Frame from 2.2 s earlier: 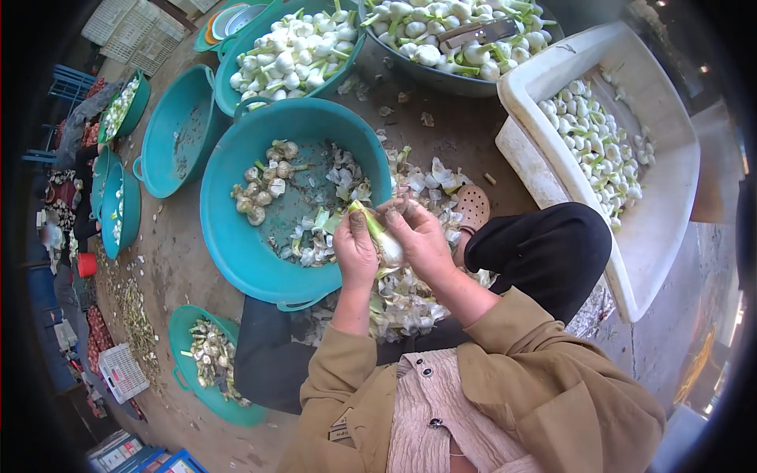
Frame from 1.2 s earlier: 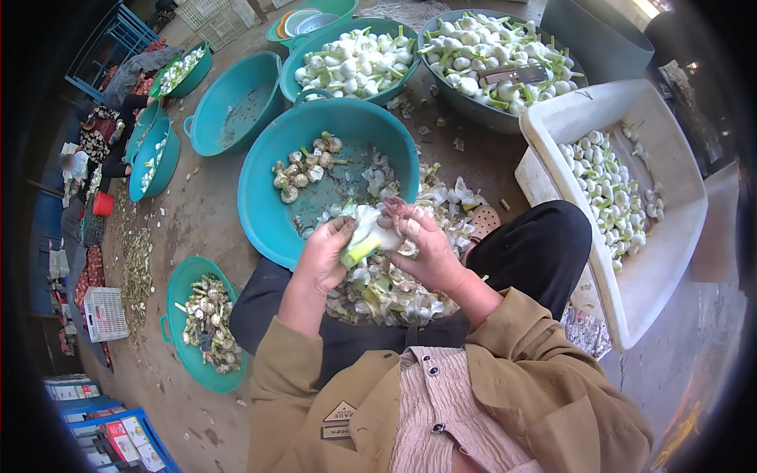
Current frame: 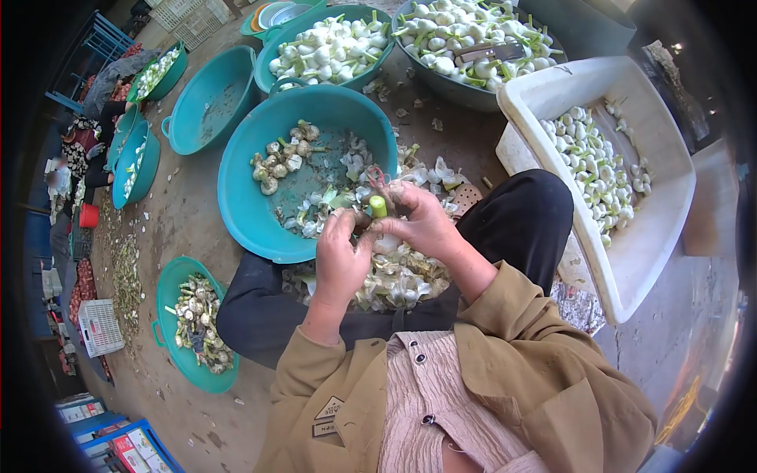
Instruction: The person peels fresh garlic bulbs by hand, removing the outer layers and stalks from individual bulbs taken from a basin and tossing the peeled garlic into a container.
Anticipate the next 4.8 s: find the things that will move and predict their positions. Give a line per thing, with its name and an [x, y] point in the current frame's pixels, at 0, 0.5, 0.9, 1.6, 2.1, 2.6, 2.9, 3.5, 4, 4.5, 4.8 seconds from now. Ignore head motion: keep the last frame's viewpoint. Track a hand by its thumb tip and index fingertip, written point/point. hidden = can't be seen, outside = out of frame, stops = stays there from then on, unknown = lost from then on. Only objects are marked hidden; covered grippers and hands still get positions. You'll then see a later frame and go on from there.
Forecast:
garlic bulb with green stalk: [377, 213] [373, 227] [375, 225] [408, 183] hidden hidden hidden hidden hidden hidden hidden
garlic bulb with green stalk: [269, 186] [269, 186] [269, 186] [269, 186] [262, 177] [356, 169] [377, 170] [391, 184] [397, 188] [365, 190] [398, 186]
left hand: [373, 230]/[365, 223] [355, 239]/[351, 229] [356, 249]/[352, 240] [368, 210]/[367, 193] [270, 181]/[257, 184] [330, 165]/[340, 161] [372, 163]/[380, 162] [365, 168]/[362, 167] [366, 189]/[366, 185] [347, 185]/[362, 189] [366, 195]/[365, 187]
right hand: [373, 226]/[377, 201] [379, 220]/[373, 201] [377, 208]/[380, 192] [452, 145]/[430, 155] [394, 161]/[386, 162] [391, 159]/[387, 155] [393, 172]/[388, 169] [412, 172]/[392, 169] [411, 177]/[397, 171] [396, 191]/[399, 174] [413, 174]/[387, 181]

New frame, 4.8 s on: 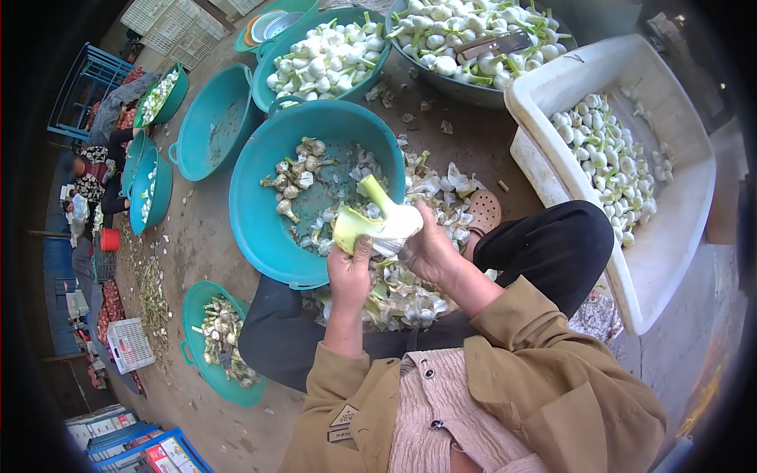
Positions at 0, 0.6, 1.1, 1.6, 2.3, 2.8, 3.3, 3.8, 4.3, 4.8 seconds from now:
garlic bulb with green stalk: [399, 220] [388, 234] [376, 220] [367, 226] [391, 209] [474, 115] hidden hidden hidden hidden
garlic bulb with green stalk: [285, 207] [285, 207] [285, 207] [285, 207] [285, 207] [285, 207] [288, 211] [358, 229] [393, 216] [397, 222]
small red-handled knife: hidden [403, 194] [390, 205] [384, 206] [430, 164] [461, 137] [395, 162] hidden hidden hidden
left hand: [365, 234]/[365, 223] [336, 247]/[329, 242] [372, 244]/[363, 237] [354, 237]/[348, 235] [300, 248]/[294, 238] [337, 221]/[339, 203] [290, 215]/[291, 203] [348, 216]/[361, 229] [412, 225]/[400, 216] [391, 229]/[383, 205]
right hand: [415, 204]/[390, 211] [400, 213]/[400, 212] [392, 237]/[387, 223] [386, 242]/[380, 224] [422, 200]/[406, 189] [509, 157]/[486, 140] [401, 177]/[398, 170] [393, 196]/[388, 193] [410, 202]/[403, 197] [428, 203]/[404, 207]

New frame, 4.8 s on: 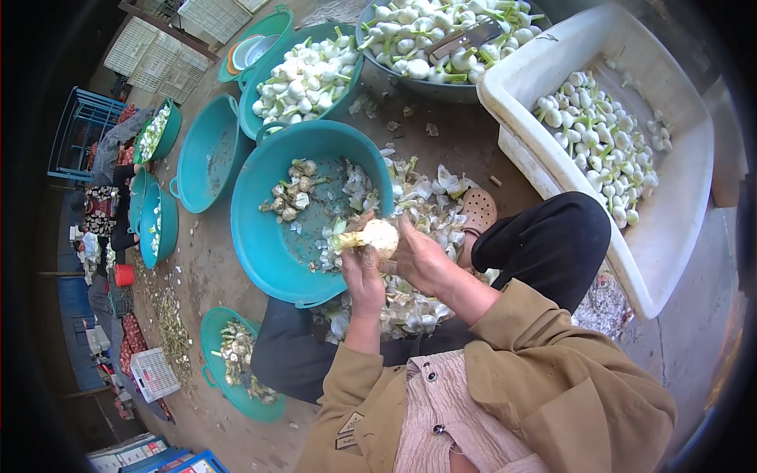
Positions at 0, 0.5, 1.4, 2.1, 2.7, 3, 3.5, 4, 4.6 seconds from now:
garlic bulb with green stalk: [376, 238] [340, 253] [360, 242] [392, 215] [545, 111] hidden hidden hidden hidden
garlic bulb with green stalk: [289, 214] [289, 214] [289, 214] [289, 214] [289, 214] [289, 211] [348, 209] [376, 254] [362, 259]
small red-handled knife: hidden [362, 226] [384, 204] [417, 164] [451, 125] hidden hidden hidden [382, 227]
left hand: [365, 247]/[359, 223] [324, 245]/[328, 241] [343, 261]/[333, 247] [338, 286]/[332, 286] [303, 228]/[311, 238] [299, 217]/[282, 211] [360, 215]/[350, 201] [392, 268]/[372, 230] [352, 263]/[345, 255]
right hand: [404, 215]/[382, 223] [378, 266]/[358, 239] [375, 238]/[372, 224] [414, 191]/[405, 205] [490, 148]/[460, 135] [383, 192]/[371, 193] [383, 194]/[380, 188] [415, 205]/[404, 200] [371, 261]/[365, 237]

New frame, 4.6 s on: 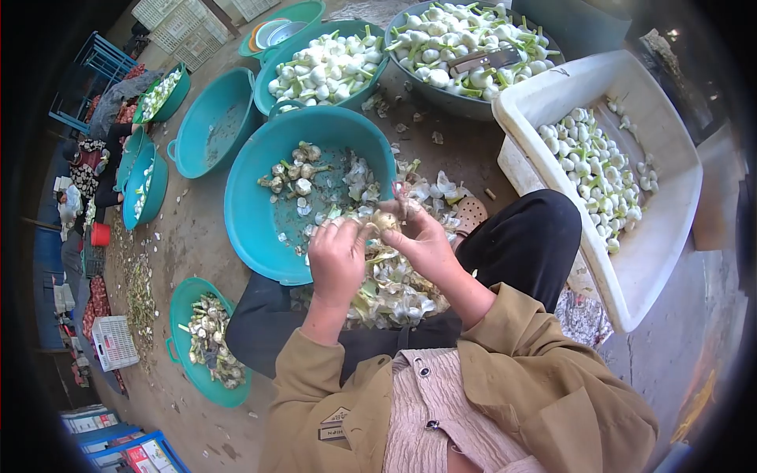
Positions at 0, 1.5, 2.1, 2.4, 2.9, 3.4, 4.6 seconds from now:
garlic bulb with green stalk: [381, 223] [362, 233] [382, 210] [381, 219] hidden hidden hidden
garlic bulb with green stalk: hidden hidden hidden hidden [283, 194] [353, 182] [368, 228]
small red-handled knife: [402, 199] [387, 200] [392, 174] [394, 163] [398, 145] hidden hidden
left hand: [366, 230]/[361, 221] [365, 253]/[359, 243] [357, 239]/[347, 215] [370, 235]/[368, 228] [299, 206]/[288, 197] [351, 187]/[345, 178] [354, 234]/[349, 217]
right hand: [388, 228]/[383, 208] [376, 231]/[376, 219] [405, 184]/[398, 198] [398, 194]/[387, 198] [428, 152]/[409, 149] [406, 171]/[403, 170] [376, 220]/[372, 228]

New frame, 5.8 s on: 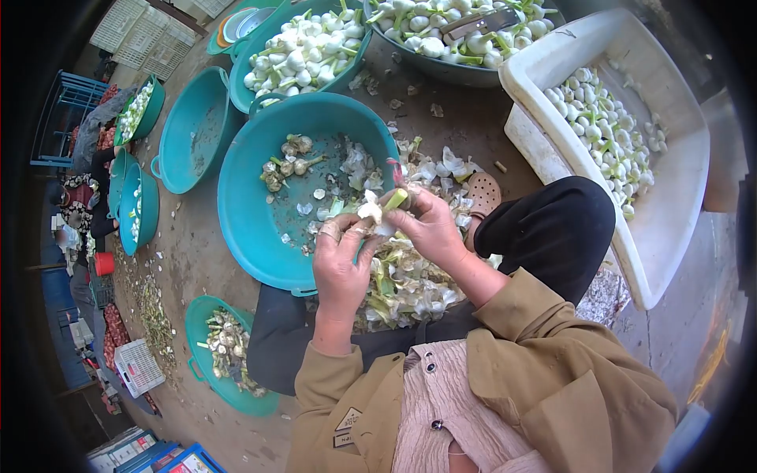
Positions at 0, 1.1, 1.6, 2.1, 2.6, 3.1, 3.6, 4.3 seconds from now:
garlic bulb with green stalk: [273, 182] [272, 181] [367, 202] [399, 232] [388, 244] [372, 245] [392, 220] [459, 163]
small red-handled knife: [396, 174] hidden hidden hidden [407, 206] [373, 233] hidden hidden
left hand: [372, 241]/[361, 225] [267, 188]/[261, 186] [334, 184]/[357, 180] [366, 233]/[371, 209] [361, 239]/[355, 231] [345, 241]/[355, 234] [375, 255]/[368, 238] [301, 271]/[297, 267]
right hand: [387, 213]/[387, 202] [395, 173]/[381, 178] [388, 177]/[382, 174] [435, 185]/[424, 186] [405, 262]/[396, 231] [392, 253]/[386, 233] [404, 218]/[402, 202] [506, 154]/[468, 149]

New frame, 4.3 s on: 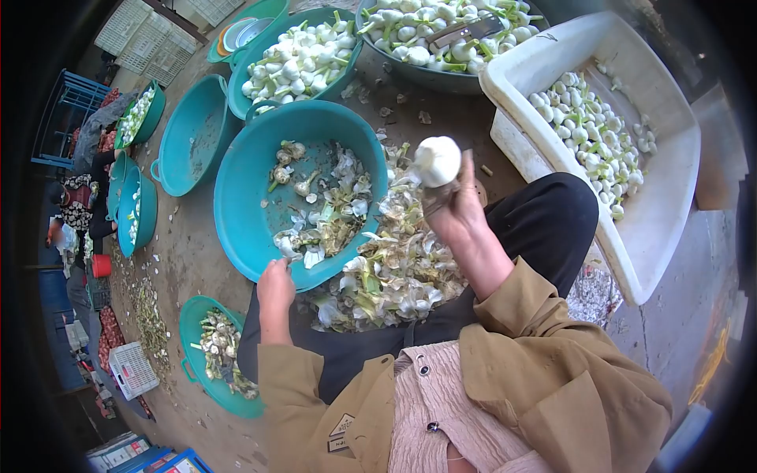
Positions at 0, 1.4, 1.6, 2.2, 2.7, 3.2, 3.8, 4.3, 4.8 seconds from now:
small red-handled knife: hidden [388, 186] [390, 188] [380, 198] [382, 197] [385, 195] [378, 199] [374, 198] [369, 197]
left hand: [290, 268]/[287, 264] [343, 215]/[360, 209] [357, 216]/[367, 213] [336, 223]/[336, 214] [344, 232]/[344, 231] [339, 229]/[349, 215] [341, 234]/[343, 244] [306, 235]/[296, 228] [341, 243]/[332, 237]
right hand: [478, 148]/[443, 146] [373, 201]/[367, 193] [376, 205]/[368, 197] [368, 228]/[364, 205] [376, 212]/[360, 221] [358, 233]/[368, 212] [362, 223]/[364, 208] [382, 204]/[356, 206] [357, 234]/[355, 204]

